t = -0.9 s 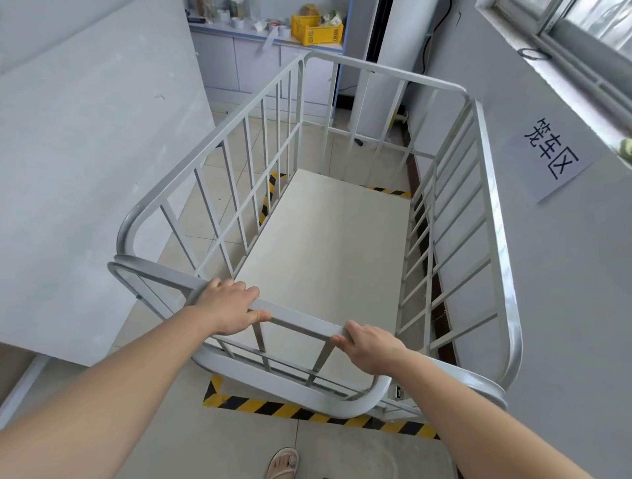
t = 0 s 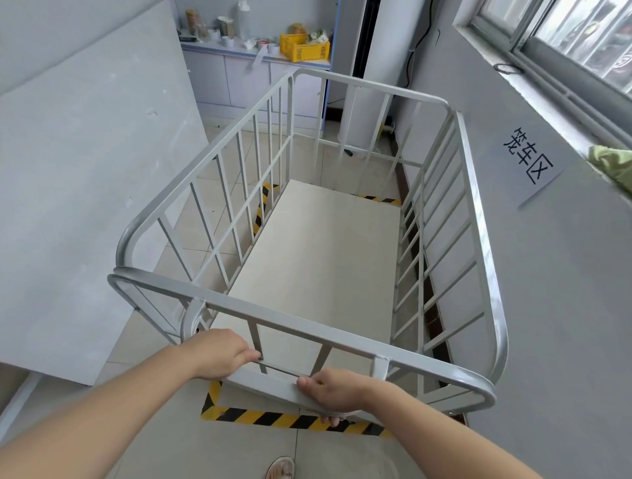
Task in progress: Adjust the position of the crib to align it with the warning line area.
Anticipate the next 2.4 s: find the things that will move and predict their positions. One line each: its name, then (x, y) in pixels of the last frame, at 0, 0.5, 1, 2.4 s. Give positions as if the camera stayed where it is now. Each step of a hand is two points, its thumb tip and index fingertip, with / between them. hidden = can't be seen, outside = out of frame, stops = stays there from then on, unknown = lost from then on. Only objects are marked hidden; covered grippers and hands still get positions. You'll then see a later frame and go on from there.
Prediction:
white metal crib cart: (321, 249) (318, 246) (338, 249) (413, 256)
left hand: (263, 351)/(236, 367) (267, 371)/(227, 381) (295, 377)/(250, 389) (407, 382)/(367, 403)
right hand: (295, 377)/(309, 403) (292, 382)/(312, 410) (319, 387)/(334, 405) (430, 386)/(437, 399)

